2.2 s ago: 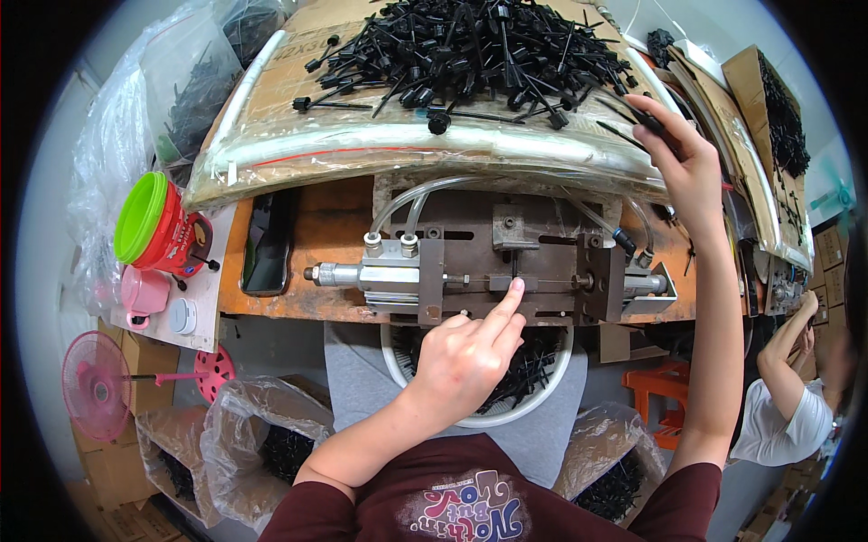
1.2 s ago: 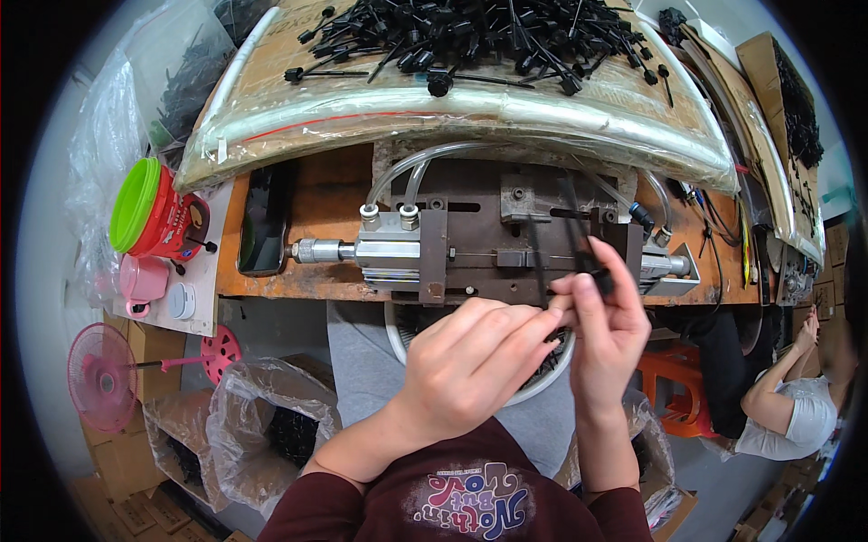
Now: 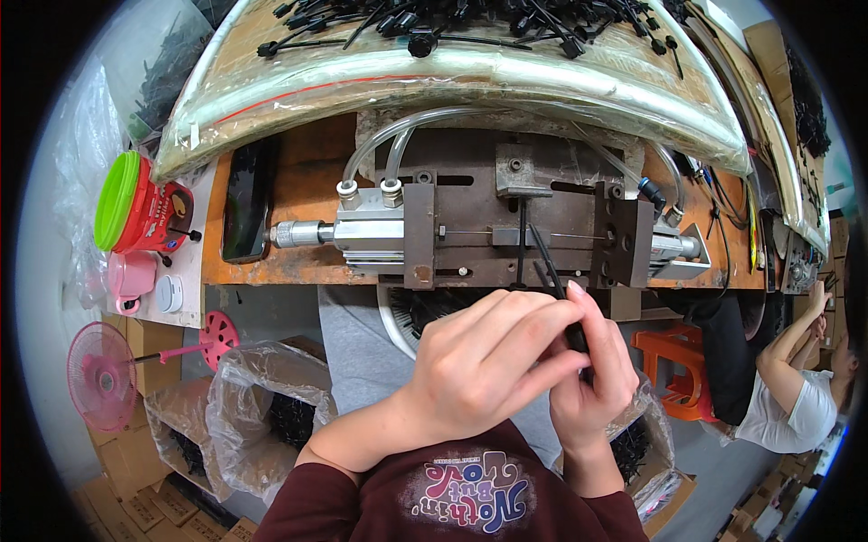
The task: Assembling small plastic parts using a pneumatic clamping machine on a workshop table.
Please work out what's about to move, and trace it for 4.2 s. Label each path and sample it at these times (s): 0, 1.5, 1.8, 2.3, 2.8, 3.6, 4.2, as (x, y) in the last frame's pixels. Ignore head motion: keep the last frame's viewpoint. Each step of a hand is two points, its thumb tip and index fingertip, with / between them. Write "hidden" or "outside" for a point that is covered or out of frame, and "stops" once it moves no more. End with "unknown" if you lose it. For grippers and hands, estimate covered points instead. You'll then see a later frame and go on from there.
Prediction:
bunch of black plastic stemmed parts: (557, 291) (577, 332) (576, 338) (603, 338) (607, 331) (576, 331) (577, 346)
black plastic stemmed part: hidden hidden hidden (537, 270) (522, 227) (519, 294) hidden
left hand: (574, 355)/(577, 307) (513, 311)/(519, 286) (519, 324)/(539, 279) (517, 326)/(522, 305) (518, 308)/(523, 281) (532, 395)/(557, 372) (521, 422)/(538, 404)
right hand: (561, 327)/(575, 284) (575, 348)/(576, 308) (576, 355)/(572, 320) (614, 338)/(593, 308) (603, 342)/(583, 334) (574, 334)/(564, 327) (613, 306)/(588, 314)

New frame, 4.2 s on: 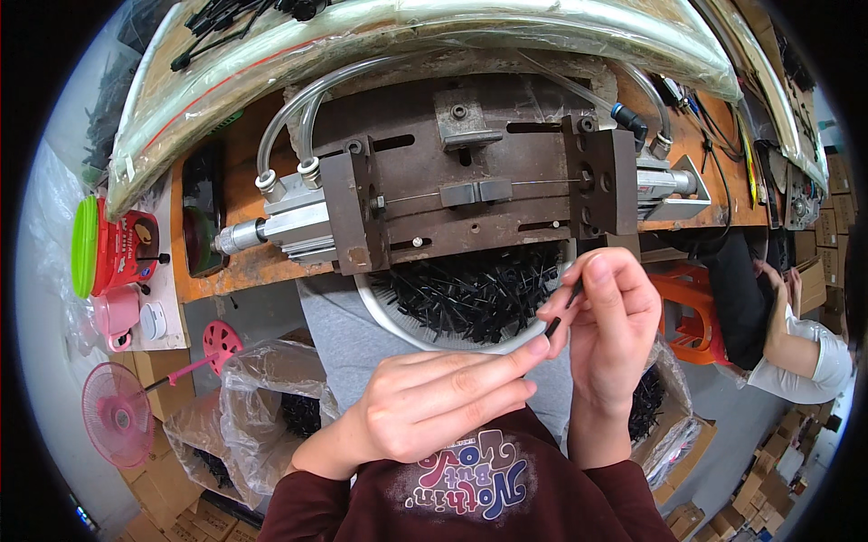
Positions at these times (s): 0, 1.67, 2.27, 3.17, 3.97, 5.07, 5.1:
bunch of black plastic stemmed parts: (562, 312) (485, 214) (482, 175) hidden hidden hidden hidden
black plastic stemmed part: hidden hidden hidden hidden (506, 213) (484, 185) (485, 184)
black plastic stemmed part: hidden hidden hidden hidden (537, 240) (619, 246) (609, 250)
left hand: (509, 402)/(524, 383) (492, 321)/(493, 291) (491, 272)/(488, 248) (521, 379)/(541, 336) (467, 294)/(442, 187) (495, 281)/(494, 253) (495, 282)/(494, 255)
right hand: (599, 261)/(570, 272) (539, 307)/(530, 295) (536, 319)/(528, 309) outside (545, 194)/(535, 143) (557, 306)/(606, 247) (551, 304)/(592, 259)

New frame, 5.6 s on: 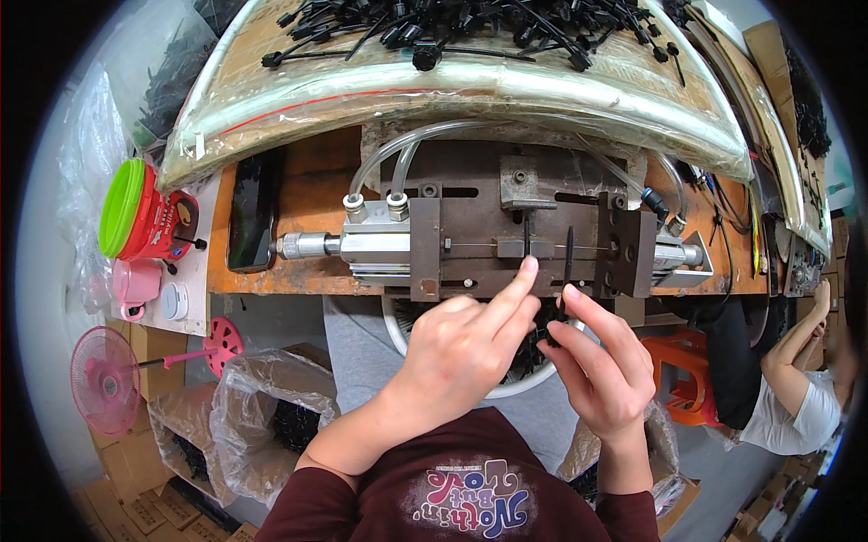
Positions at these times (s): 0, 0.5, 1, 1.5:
black plastic stemmed part: (566, 278) (527, 235) (529, 237) hidden
left hand: (520, 328)/(526, 304) (515, 406)/(516, 368) (514, 408)/(516, 385) (506, 408)/(504, 393)
right hand: (548, 343)/(561, 325) (523, 318)/(528, 301) (526, 315)/(539, 290) (570, 38)/outside

